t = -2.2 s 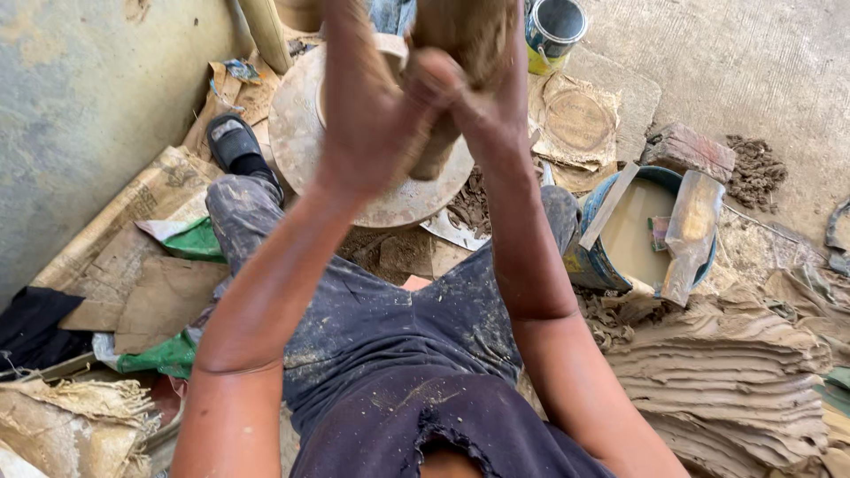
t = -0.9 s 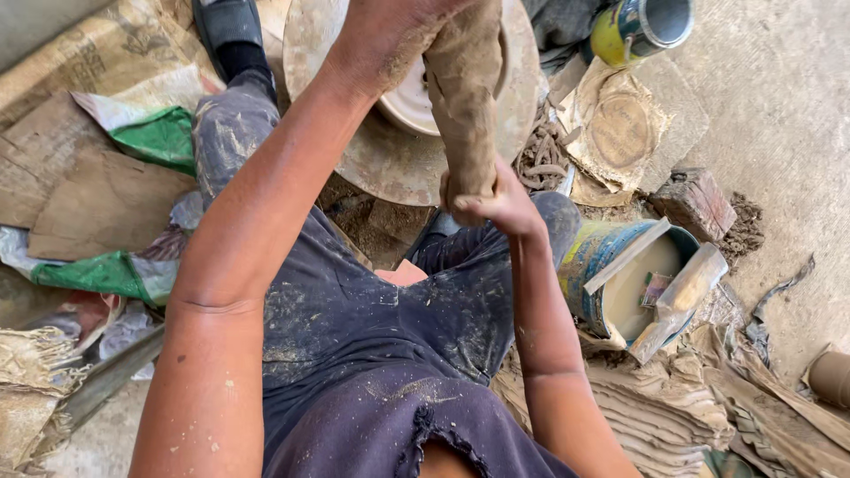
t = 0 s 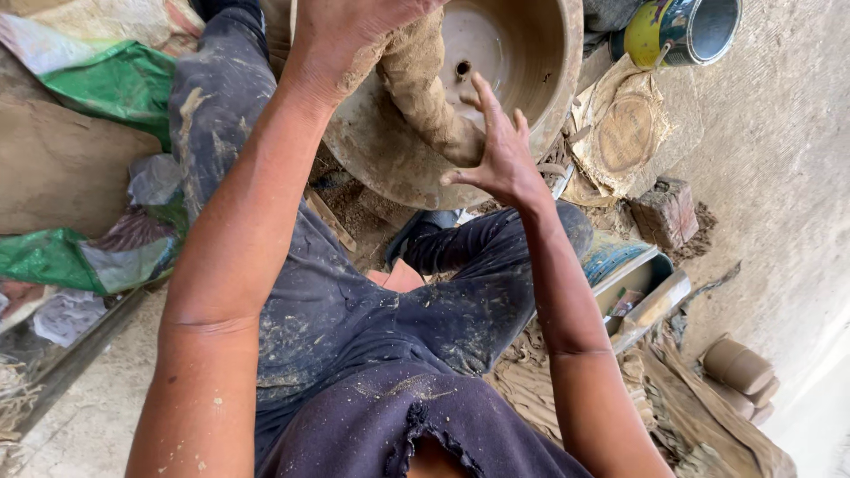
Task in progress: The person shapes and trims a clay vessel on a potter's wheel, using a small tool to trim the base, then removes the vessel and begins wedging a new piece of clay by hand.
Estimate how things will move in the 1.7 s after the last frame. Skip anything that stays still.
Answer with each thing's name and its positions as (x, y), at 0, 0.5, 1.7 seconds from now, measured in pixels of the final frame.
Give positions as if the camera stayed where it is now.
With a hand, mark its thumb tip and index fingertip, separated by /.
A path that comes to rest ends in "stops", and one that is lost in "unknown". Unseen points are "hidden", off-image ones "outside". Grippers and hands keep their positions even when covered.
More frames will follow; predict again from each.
thick clay coil: (418, 80) (437, 65) (443, 65)
clay pot with drain hole: (478, 64) (506, 45) (508, 22)
left hand: outside (483, 7)/outside (498, 3)/outside
right hand: (439, 193)/(480, 83) (439, 171)/(466, 91) (433, 138)/(463, 93)

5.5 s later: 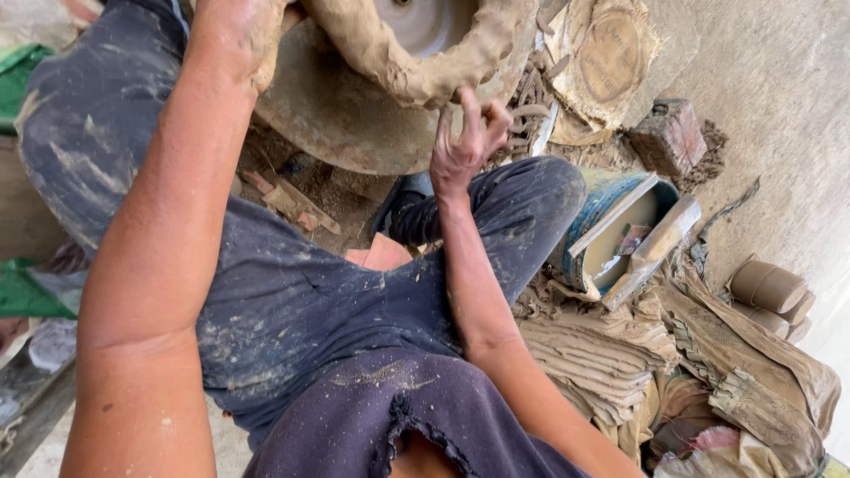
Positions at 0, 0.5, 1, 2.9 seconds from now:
thick clay coil: (412, 77) (413, 74) (431, 65) (375, 51)
right hand: (449, 101)/(466, 82) (444, 105)/(459, 90) (546, 115)/(547, 113) (405, 119)/(419, 51)

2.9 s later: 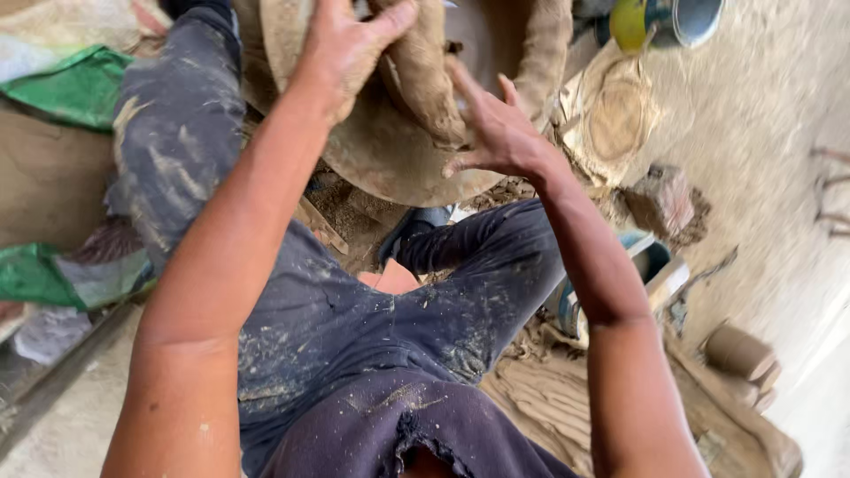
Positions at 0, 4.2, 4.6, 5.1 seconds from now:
thick clay coil: (422, 73) (489, 113) stops
round potter's wheel: (405, 80) (362, 97) (401, 78) (397, 80)
left hand: (413, 2)/outside (260, 78)/(249, 66) (311, 83)/(295, 84) (318, 108)/(309, 109)
right hand: (436, 138)/(459, 79) (592, 288)/(627, 284) (547, 380)/(585, 390) (526, 366)/(539, 369)

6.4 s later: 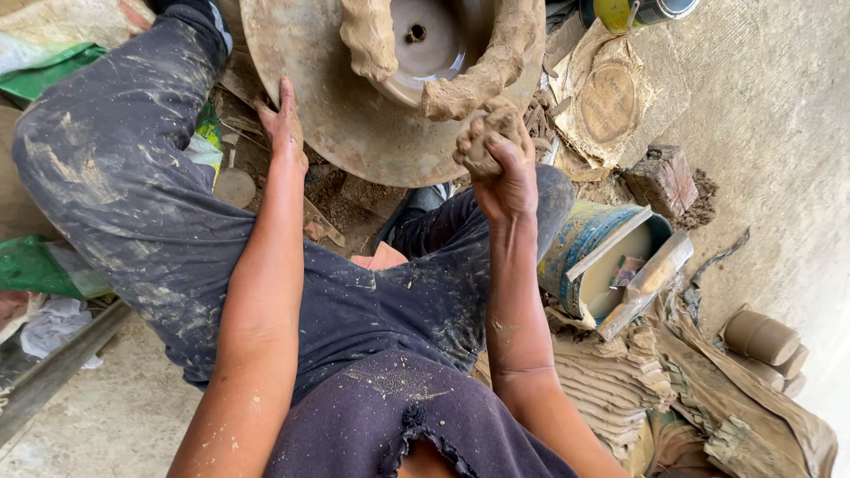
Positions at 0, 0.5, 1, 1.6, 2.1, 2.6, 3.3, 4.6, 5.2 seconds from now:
thick clay coil: (485, 73) (485, 73) (485, 73) (412, 85) (404, 99) (357, 75) hidden (375, 103) (372, 83)
round potter's wheel: (392, 66) (395, 72) (402, 92) (410, 87) (396, 91) (365, 93) (387, 117) (383, 91) (385, 93)
clay pot with drain hole: (436, 37) (436, 37) (436, 37) (459, 48) (448, 56) (369, 44) hidden (432, 62) (437, 54)
handful-sized clay lump: (489, 139) (433, 74) (449, 85) (434, 106) (427, 117) hidden hidden (392, 122) (388, 111)
left hand: (286, 80)/(257, 99) (289, 80)/(254, 93) (304, 93)/(268, 101) (306, 100)/(281, 94) (306, 109)/(273, 119) (319, 115)/(303, 109) (309, 124)/(296, 121) (279, 106)/(258, 107) (302, 131)/(288, 134)
right hand: (496, 142)/(493, 105) (415, 103)/(439, 47) (424, 113)/(448, 58) (408, 140)/(432, 91) (417, 162)/(425, 82) (697, 346)/(738, 344) (493, 391)/(494, 394) (411, 126)/(409, 90) (371, 157)/(393, 74)

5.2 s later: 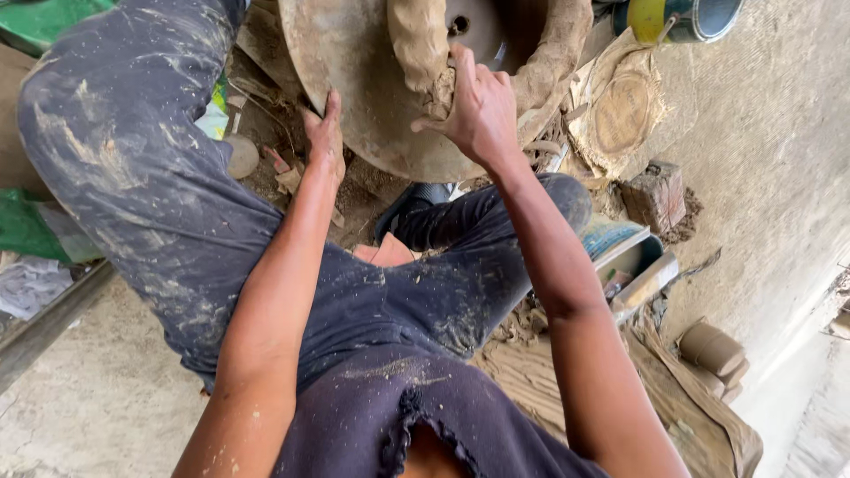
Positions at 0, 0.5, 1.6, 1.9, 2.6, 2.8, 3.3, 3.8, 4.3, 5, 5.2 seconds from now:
thick clay coil: (425, 60) (427, 69) (417, 69) (416, 79) (412, 78) (417, 62) (419, 76) (421, 63) (417, 72) (413, 64) (420, 68)
round potter's wheel: (425, 66) (426, 66) (414, 77) (415, 81) (419, 77) (424, 75) (425, 80) (421, 64) (425, 75) (412, 65) (427, 76)
clay pot with drain hole: (486, 33) (487, 40) (475, 44) (471, 57) (475, 44) (486, 41) (484, 46) (482, 29) (486, 43) (475, 29) (492, 41)
left hand: (337, 98)/(317, 96) (323, 77)/(306, 74) (334, 122)/(328, 138) (348, 138)/(318, 157) (323, 122)/(302, 137) (333, 115)/(315, 120) (311, 95)/(286, 107) (322, 98)/(301, 98) (330, 110)/(300, 127) (321, 103)/(292, 115) (329, 106)/(292, 130)
right hand: (419, 141)/(457, 58) (408, 122)/(452, 47) (396, 145)/(446, 43) (414, 161)/(450, 51) (400, 127)/(445, 72) (405, 114)/(452, 35) (392, 110)/(445, 36) (400, 112)/(458, 67) (404, 150)/(447, 39) (401, 108)/(455, 75) (393, 107)/(449, 34)

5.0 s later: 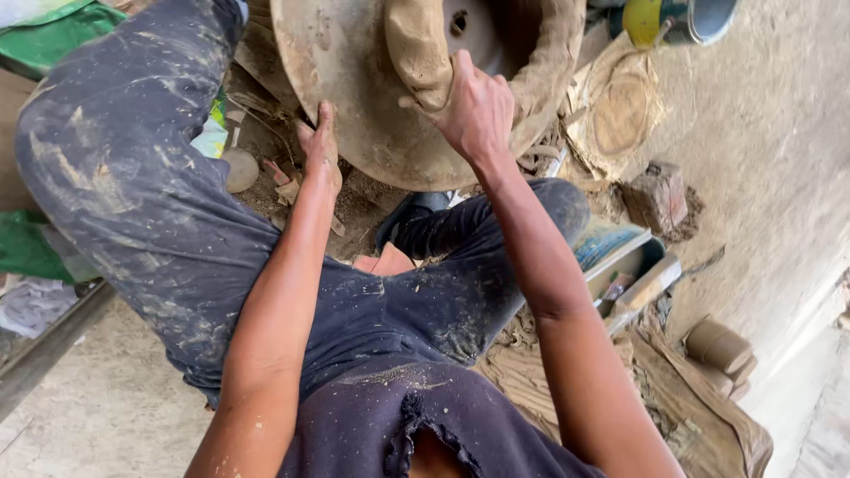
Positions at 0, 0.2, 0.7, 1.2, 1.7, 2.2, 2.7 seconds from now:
round potter's wheel: (420, 66) (434, 78) (428, 80) (427, 78) (422, 71) (435, 77) (433, 72)
clay pot with drain hole: (483, 33) (498, 45) (489, 48) (479, 44) (476, 38) (492, 49) (492, 42)
left hand: (327, 100)/(295, 110) (335, 104)/(295, 126) (332, 106)/(298, 123) (322, 105)/(294, 128) (324, 109)/(308, 107) (343, 115)/(307, 131) (344, 107)/(309, 110)
right hand: (409, 110)/(464, 80) (401, 108)/(461, 38) (401, 121)/(457, 45) (399, 121)/(451, 61) (398, 125)/(454, 68) (416, 127)/(463, 59) (403, 140)/(468, 21)

